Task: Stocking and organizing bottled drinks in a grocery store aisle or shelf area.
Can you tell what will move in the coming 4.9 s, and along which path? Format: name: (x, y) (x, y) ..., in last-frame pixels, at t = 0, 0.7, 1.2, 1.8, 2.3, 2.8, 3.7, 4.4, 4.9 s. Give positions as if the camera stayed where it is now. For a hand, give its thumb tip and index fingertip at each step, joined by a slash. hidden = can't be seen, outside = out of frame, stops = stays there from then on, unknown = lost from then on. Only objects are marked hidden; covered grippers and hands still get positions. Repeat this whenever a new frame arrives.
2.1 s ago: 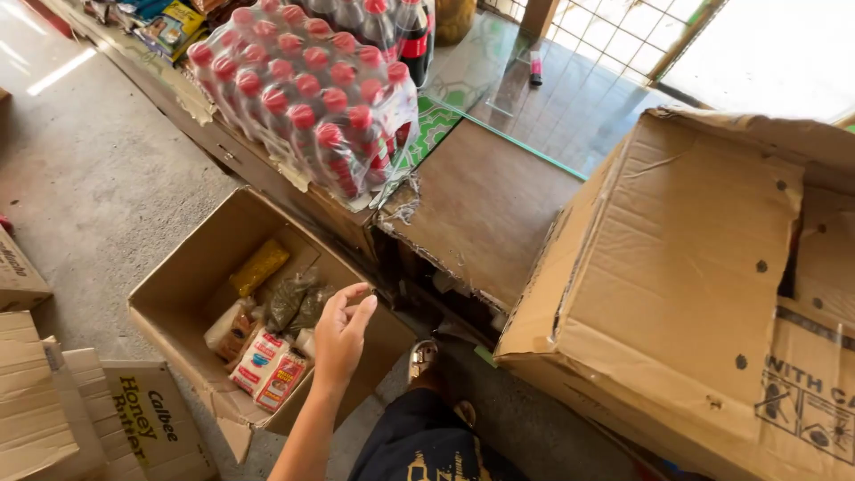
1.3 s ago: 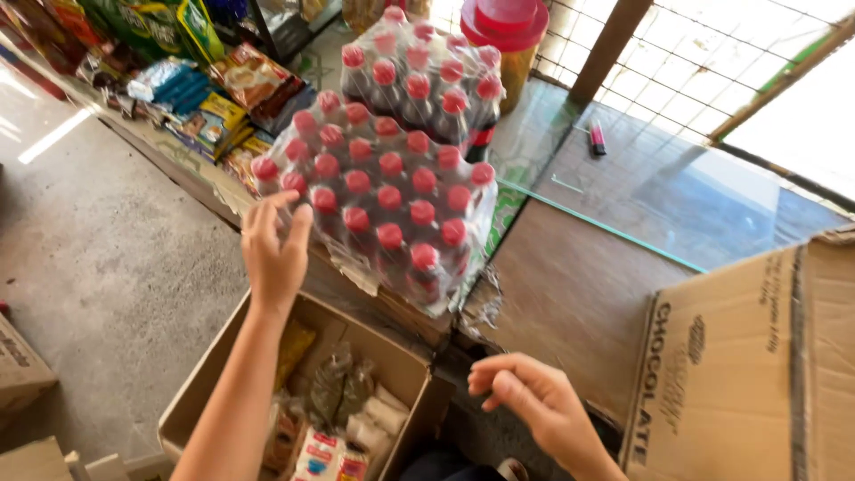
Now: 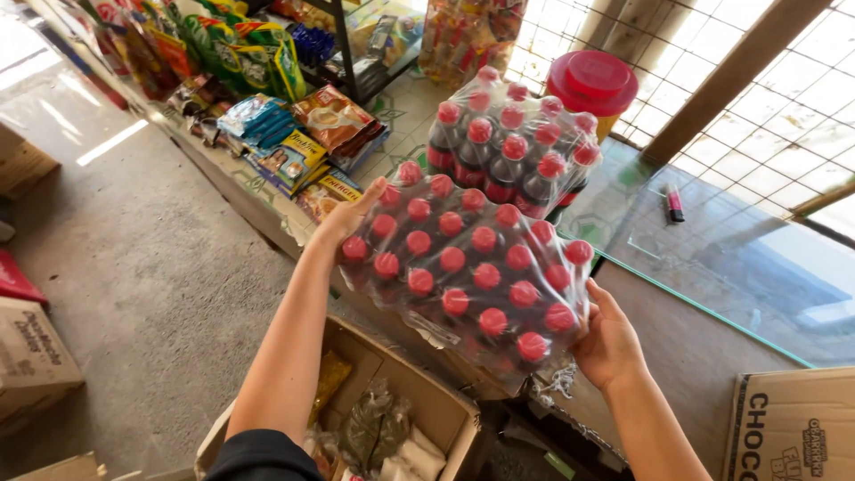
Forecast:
shrink-wrapped 24-pack of small red-capped bottles: (461, 271) (499, 439) outside outside outside outside outside outside outside
left hand: (381, 186)/(372, 211) (375, 353)/(374, 397) outside outside outside outside outside outside unknown
right hand: (594, 284)/(571, 302) (653, 420)/(624, 410) outside outside outside outside unknown

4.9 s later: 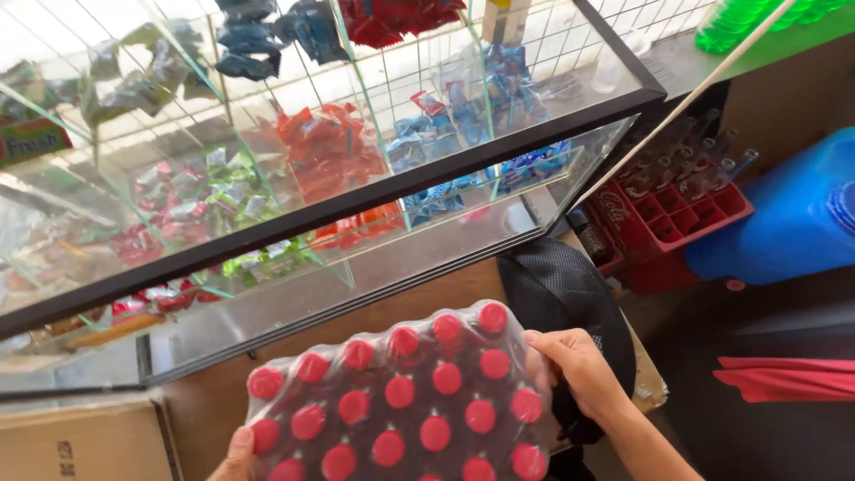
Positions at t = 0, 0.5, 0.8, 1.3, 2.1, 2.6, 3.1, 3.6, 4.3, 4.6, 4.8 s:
shrink-wrapped 24-pack of small red-capped bottles: (397, 408) (407, 373) (414, 350) (414, 350) (414, 350) (414, 350) (388, 384) (394, 399) (394, 431) (389, 429) (385, 431)
black-handled scissors: hidden (555, 71) (555, 71) (554, 96) (552, 127) (545, 132) (638, 218) (648, 389) (596, 464) (569, 468) (566, 464)
right hand: (536, 331)/(539, 366) (609, 154)/(602, 168) (551, 107)/(553, 108) (537, 129)/(531, 109) (536, 137)/(542, 132) (542, 145)/(552, 133) (621, 224)/(611, 227) (652, 389)/(619, 382) (620, 453)/(584, 441) (600, 460)/(548, 437) (602, 455)/(545, 435)

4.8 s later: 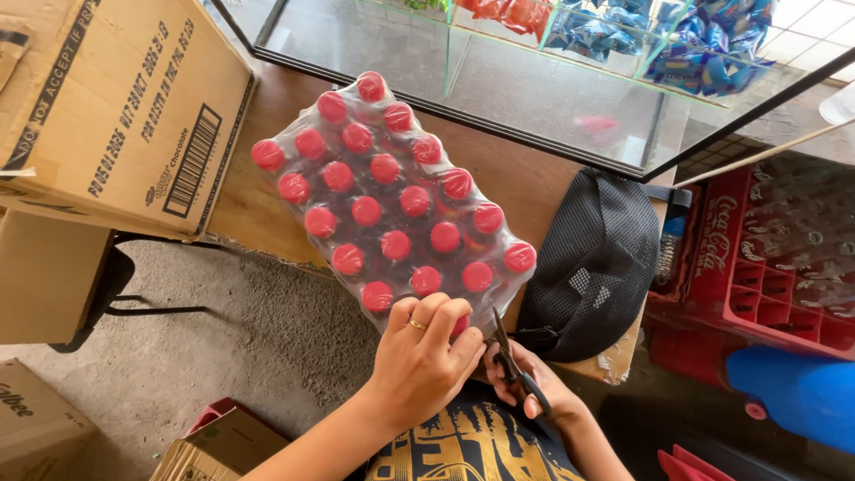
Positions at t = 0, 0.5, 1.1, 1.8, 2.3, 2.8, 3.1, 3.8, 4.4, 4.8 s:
black-handled scissors: (512, 363) (517, 364) (512, 372) (502, 362) (502, 352) (499, 344) (497, 338) (496, 337) (493, 327) (480, 311)
left hand: (479, 347)/(472, 334) (479, 346)/(471, 334) (473, 343)/(473, 333) (476, 347)/(474, 344) (475, 348)/(472, 347) (470, 351)/(467, 351) (469, 354)/(464, 354) (476, 371)/(472, 354) stops
right hand: (533, 411)/(498, 365) (541, 414)/(524, 372) (544, 417)/(508, 376) (540, 404)/(482, 358) (544, 399)/(486, 355) (541, 389)/(482, 351) (536, 388)/(504, 362) (531, 391)/(498, 358) (525, 375)/(484, 337) (505, 354)/(475, 325)

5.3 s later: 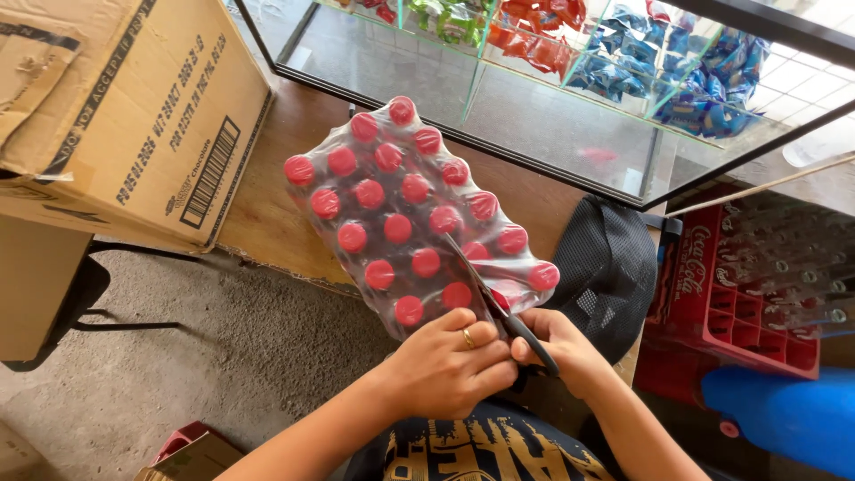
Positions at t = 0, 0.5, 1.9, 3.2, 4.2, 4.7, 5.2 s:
shrink-wrapped 24-pack of small red-capped bottles: (418, 227) (412, 230) (416, 234) (400, 224) (425, 219) (450, 244) (478, 252)
black-handled scissors: (494, 307) (505, 313) (500, 291) (422, 214) (421, 165) outside (848, 225)
left hand: (496, 380)/(501, 371) (485, 349)/(486, 327) (444, 264)/(423, 263) (428, 258)/(412, 275) (418, 258)/(406, 280) (425, 267)/(418, 222) (440, 245)/(399, 195)
right hand: (514, 347)/(502, 337) (545, 350)/(521, 353) (522, 311)/(530, 334) (432, 207)/(453, 243) (426, 156)/(450, 202) outside outside/(837, 216)

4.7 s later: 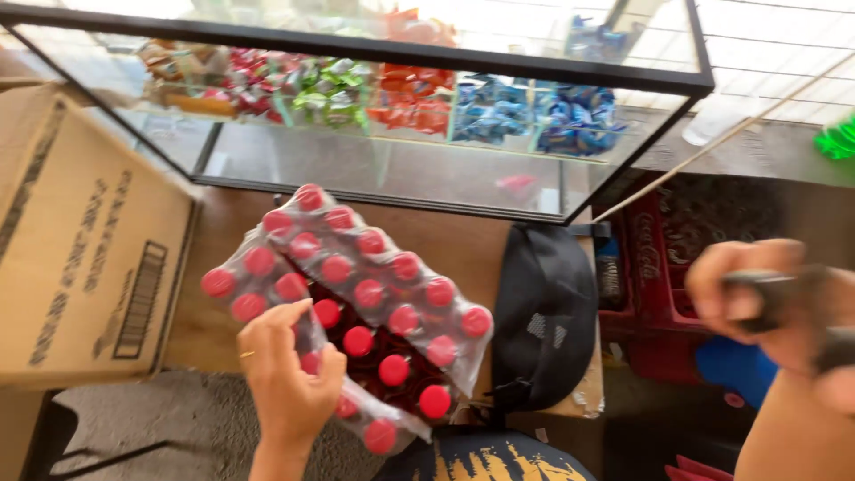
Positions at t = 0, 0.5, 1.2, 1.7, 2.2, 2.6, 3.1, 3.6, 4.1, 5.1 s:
shrink-wrapped 24-pack of small red-capped bottles: (350, 318) (386, 314) (386, 314) (390, 328) (385, 340) (365, 335) (356, 331) (352, 332) (350, 334) (463, 373)
black-handled scissors: (775, 305) (719, 190) hidden hidden hidden hidden hidden hidden hidden (742, 256)
left hand: (331, 347)/(309, 307) (355, 313)/(298, 278) (322, 318)/(283, 299) (317, 313)/(276, 280) (288, 285)/(275, 277) (285, 279)/(278, 290) (266, 295)/(255, 305) (246, 325)/(233, 335) (254, 326)/(237, 342) (424, 417)/(420, 403)
right hand: (804, 296)/(733, 279) (728, 178)/(715, 182) (631, 162)/(639, 143) (725, 188)/(718, 187) (593, 235)/(591, 228) (289, 276)/(281, 237) (305, 225)/(311, 224) (343, 192)/(340, 193) (338, 198)/(336, 193) outside

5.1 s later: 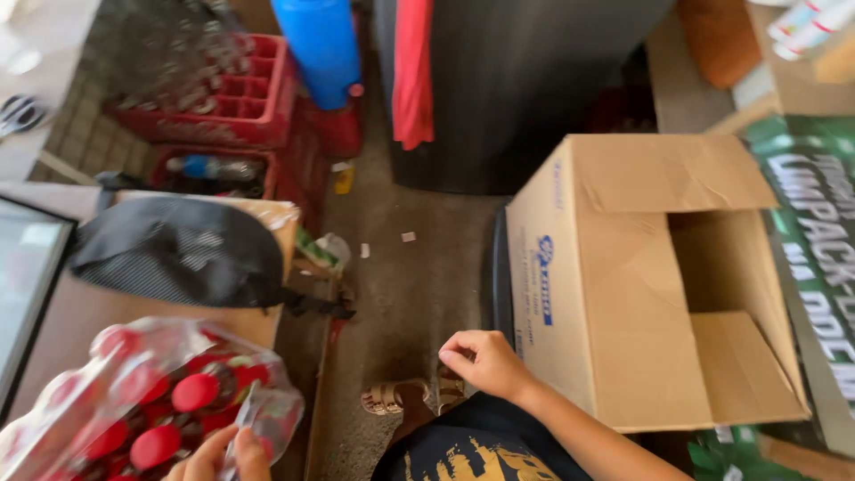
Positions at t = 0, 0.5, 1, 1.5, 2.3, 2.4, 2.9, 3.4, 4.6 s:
shrink-wrapped 24-pack of small red-capped bottles: (154, 408) (208, 316) hidden hidden hidden hidden hidden hidden hidden
cardboard box with blue logo containing cans: (655, 281) (655, 281) (655, 281) (655, 281) (680, 191) (713, 180) (812, 183) (731, 244) (717, 238)
right hand: (446, 349)/(447, 348) (492, 312)/(492, 313) (623, 267)/(628, 267) (640, 296)/(648, 301) (673, 308)/(681, 315) (686, 312)/(688, 321) (759, 382)/(734, 402) (706, 428)/(687, 448) (653, 363)/(677, 365)

